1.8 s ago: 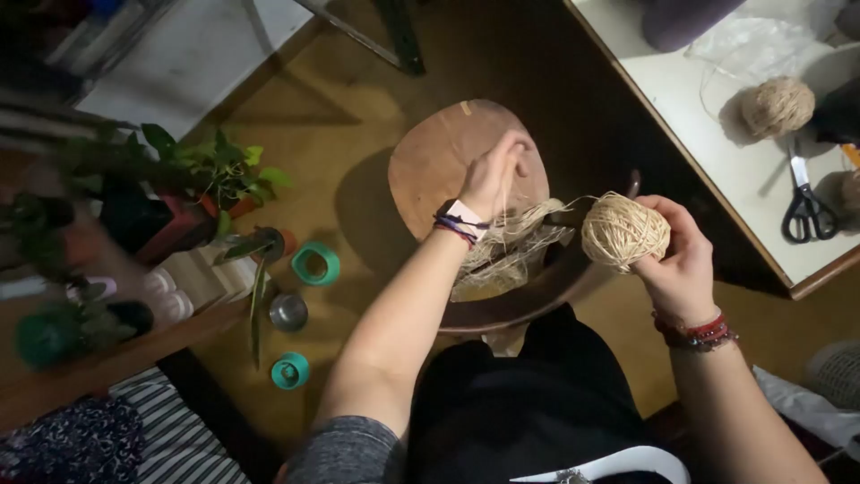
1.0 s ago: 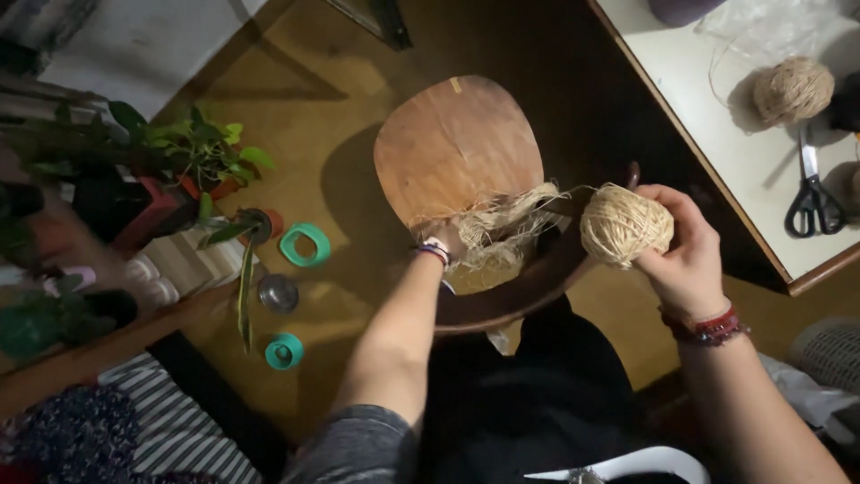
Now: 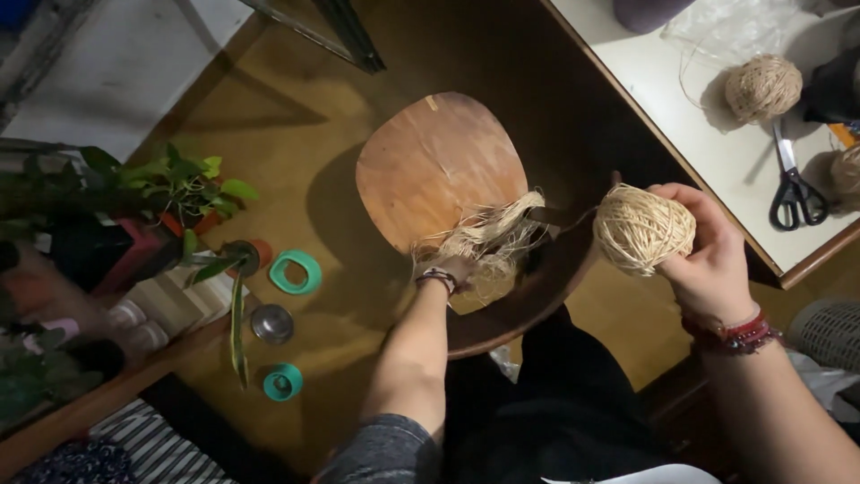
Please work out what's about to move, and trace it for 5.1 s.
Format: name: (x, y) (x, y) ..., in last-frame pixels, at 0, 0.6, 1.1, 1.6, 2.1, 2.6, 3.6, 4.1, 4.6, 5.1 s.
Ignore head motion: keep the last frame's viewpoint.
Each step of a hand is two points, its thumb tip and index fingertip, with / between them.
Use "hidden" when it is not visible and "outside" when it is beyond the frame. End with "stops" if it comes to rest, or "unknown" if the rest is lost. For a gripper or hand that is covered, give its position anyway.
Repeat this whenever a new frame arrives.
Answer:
ball of beige twine: (644, 230) (651, 236) (615, 269) (479, 363) (484, 324) (548, 266) (562, 303) (625, 292) (683, 219) (585, 244)
loose tangled skein of twine: (486, 235) (501, 284) stops
left hand: (483, 265)/(484, 270) (444, 188)/(472, 218) (494, 255)/(517, 196) (463, 327)/(470, 330) (460, 305)/(462, 310) (493, 275)/(488, 291) (563, 242)/(565, 248) (583, 228)/(562, 251) (572, 210)/(588, 177) (561, 228)/(551, 238)
right hand: (640, 240)/(655, 196) (649, 250)/(665, 202) (614, 281)/(625, 233) (491, 370)/(461, 326) (494, 338)/(467, 293) (552, 294)/(548, 238) (561, 331)/(560, 265) (636, 329)/(618, 248) (700, 251)/(688, 171) (598, 243)/(560, 217)

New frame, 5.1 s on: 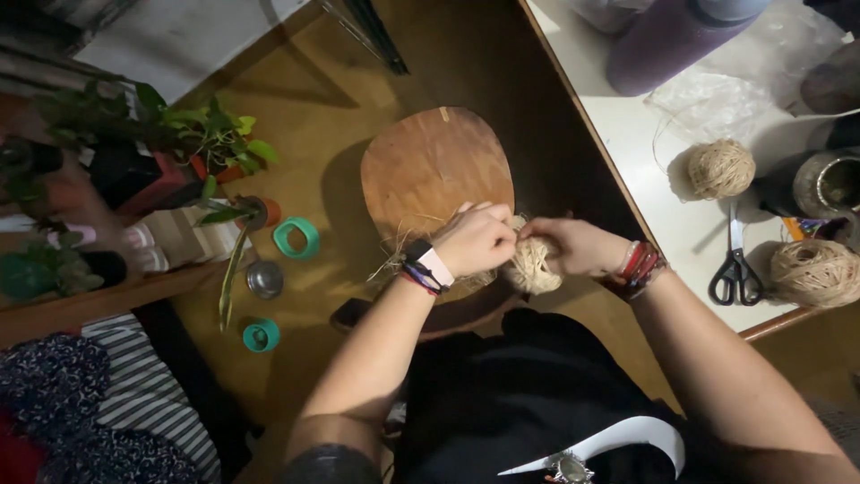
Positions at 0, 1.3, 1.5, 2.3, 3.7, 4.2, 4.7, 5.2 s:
ball of beige twine: (535, 265) (460, 325) (461, 326) (400, 291) (466, 267) (496, 286) (449, 290) (437, 274)
loose tangled skein of twine: (457, 278) (450, 251) (448, 252) (444, 251) (444, 251) (464, 245) (466, 244) (444, 243)
left hand: (514, 244)/(507, 252) (423, 232)/(430, 238) (422, 233)/(428, 242) (398, 256)/(419, 254) (443, 298)/(474, 230) (447, 287)/(454, 269) (426, 255)/(443, 243) (414, 301)/(448, 264)
right hand: (545, 266)/(520, 236) (457, 334)/(467, 294) (456, 336)/(467, 296) (404, 299)/(410, 263) (440, 283)/(485, 225) (480, 297)/(509, 253) (422, 312)/(447, 264) (410, 270)/(427, 253)

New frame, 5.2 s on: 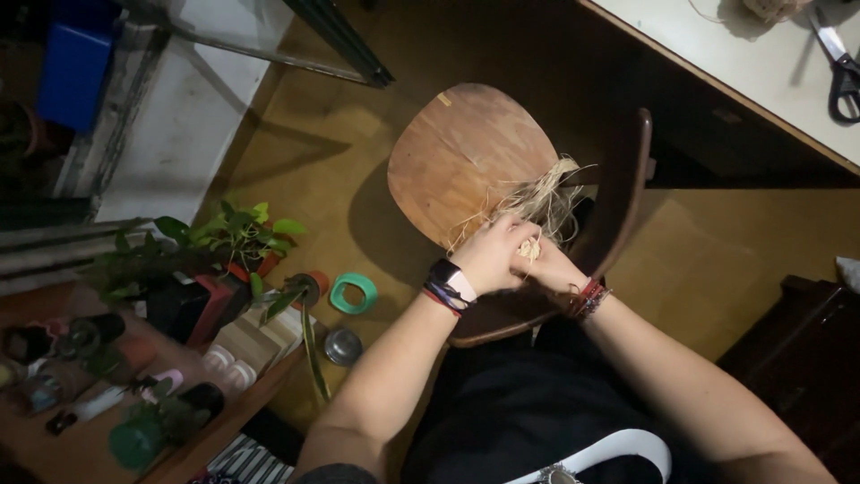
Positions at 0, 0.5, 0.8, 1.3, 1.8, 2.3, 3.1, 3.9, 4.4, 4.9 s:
ball of beige twine: (528, 250) (556, 185) (655, 147) outside (687, 97) (792, 86) (729, 396) (716, 272) (668, 301) (576, 338)
left hand: (519, 287)/(536, 234) (576, 214)/(559, 152) (651, 203)/(657, 76) (769, 89)/(756, 95) (618, 91)/(613, 97) outside (671, 345)/(682, 341) (771, 370)/(756, 342) (744, 396)/(750, 390) (626, 403)/(623, 380)
right hand: (499, 259)/(504, 237) (584, 217)/(597, 158) (613, 191)/(641, 89) (802, 14)/outside (667, 97)/(670, 86) (767, 99)/(788, 51) (733, 422)/(687, 364) (708, 293)/(706, 236) (672, 328)/(647, 262) (588, 359)/(548, 315)

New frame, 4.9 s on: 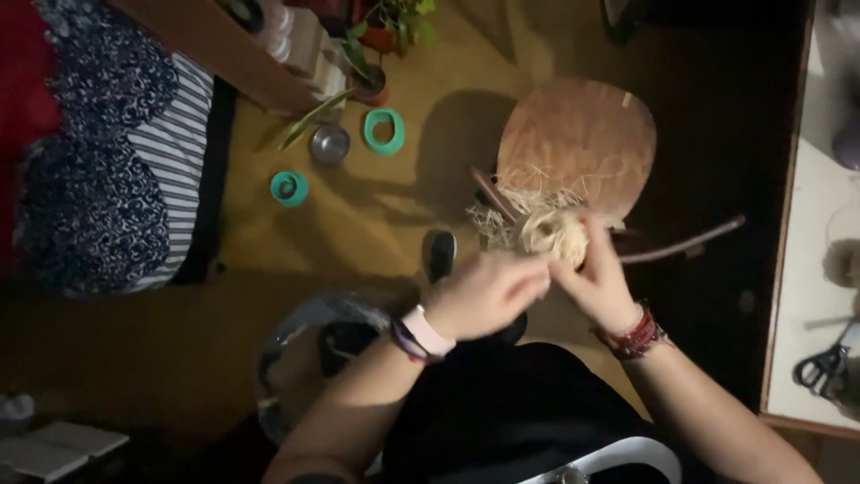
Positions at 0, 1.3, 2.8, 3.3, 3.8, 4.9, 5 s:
ball of beige twine: (555, 239) (661, 178) (735, 348) (588, 357) (530, 337) (475, 242) (474, 256)
left hand: (542, 286)/(555, 279) (635, 156)/(637, 159) (761, 309)/(764, 315) (609, 321)/(614, 333) (532, 286)/(529, 297) (442, 268)/(440, 266) (445, 268)/(442, 266)
right hand: (541, 259)/(564, 207) (685, 169)/(674, 152) (738, 353)/(759, 326) (597, 362)/(604, 331) (544, 345)/(549, 300) (453, 250)/(486, 227) (459, 270)/(486, 252)

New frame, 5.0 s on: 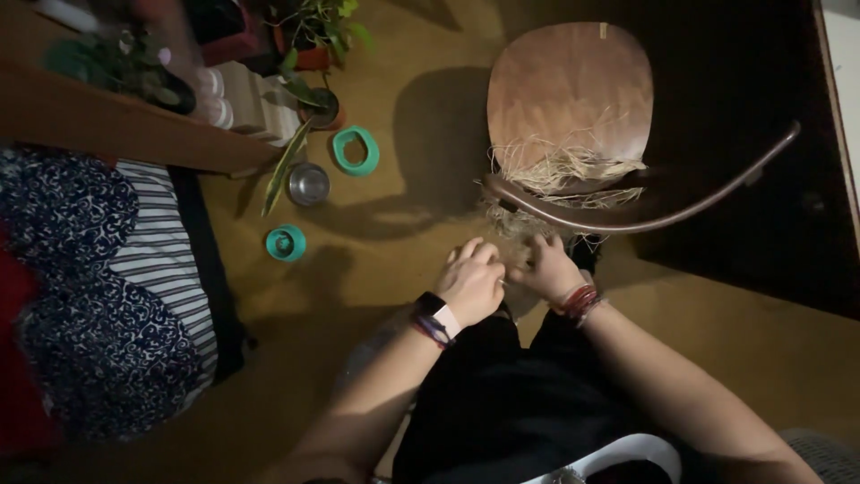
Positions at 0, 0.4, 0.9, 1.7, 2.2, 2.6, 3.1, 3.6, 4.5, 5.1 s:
ball of beige twine: (517, 255) (553, 300) (561, 314) (617, 336) (597, 297) (494, 249) (504, 140) (656, 109) (610, 125) (647, 128)
loose tangled skein of twine: (554, 179) (554, 179) (549, 176) (546, 197) (561, 169) (561, 169) (561, 169) (561, 169) (561, 169) (565, 177)
left hand: (500, 284)/(494, 282) (521, 267)/(539, 246) (518, 220)/(500, 208) (535, 285)/(532, 288) (587, 342)/(573, 344) (447, 202)/(451, 211) (486, 88)/(476, 105) (637, 45)/(624, 68) (582, 154)/(572, 160) (518, 182)/(538, 164)
right hand: (509, 276)/(527, 246) (541, 296)/(534, 256) (550, 299)/(534, 284) (610, 326)/(587, 308) (598, 306)/(599, 265) (494, 251)/(473, 218) (491, 142)/(487, 114) (691, 89)/(640, 75) (597, 136)/(622, 96) (655, 123)/(673, 110)

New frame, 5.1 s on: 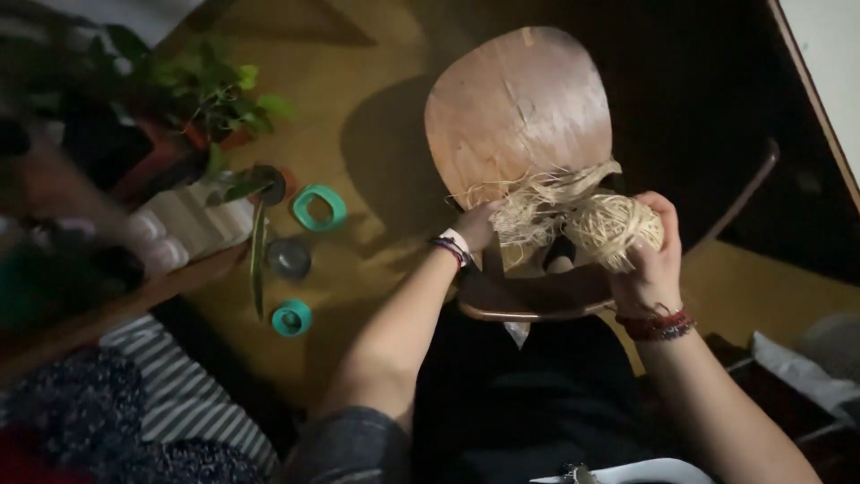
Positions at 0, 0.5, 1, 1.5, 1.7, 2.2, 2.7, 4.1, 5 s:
ball of beige twine: (615, 230) (645, 242) (663, 235) (741, 221) (738, 224) (740, 231) (732, 232) (778, 235) (614, 253)
loose tangled skein of twine: (540, 206) (537, 203) (534, 199) (539, 202) (541, 203) (543, 204) (542, 205) (551, 204) (568, 230)
left hand: (495, 223)/(509, 198) (498, 233)/(488, 230) (480, 222)/(471, 222) (465, 204)/(466, 203) (499, 247)/(503, 240) (478, 246)/(499, 244) (477, 229)/(464, 227) (533, 255)/(531, 240) (601, 195)/(626, 168)
right hand: (623, 234)/(636, 195) (654, 255)/(672, 216) (674, 240)/(695, 210) (753, 228)/(788, 203) (740, 234)/(784, 207) (741, 242)/(782, 215) (728, 237)/(768, 215) (795, 255)/(824, 211) (618, 255)/(598, 217)

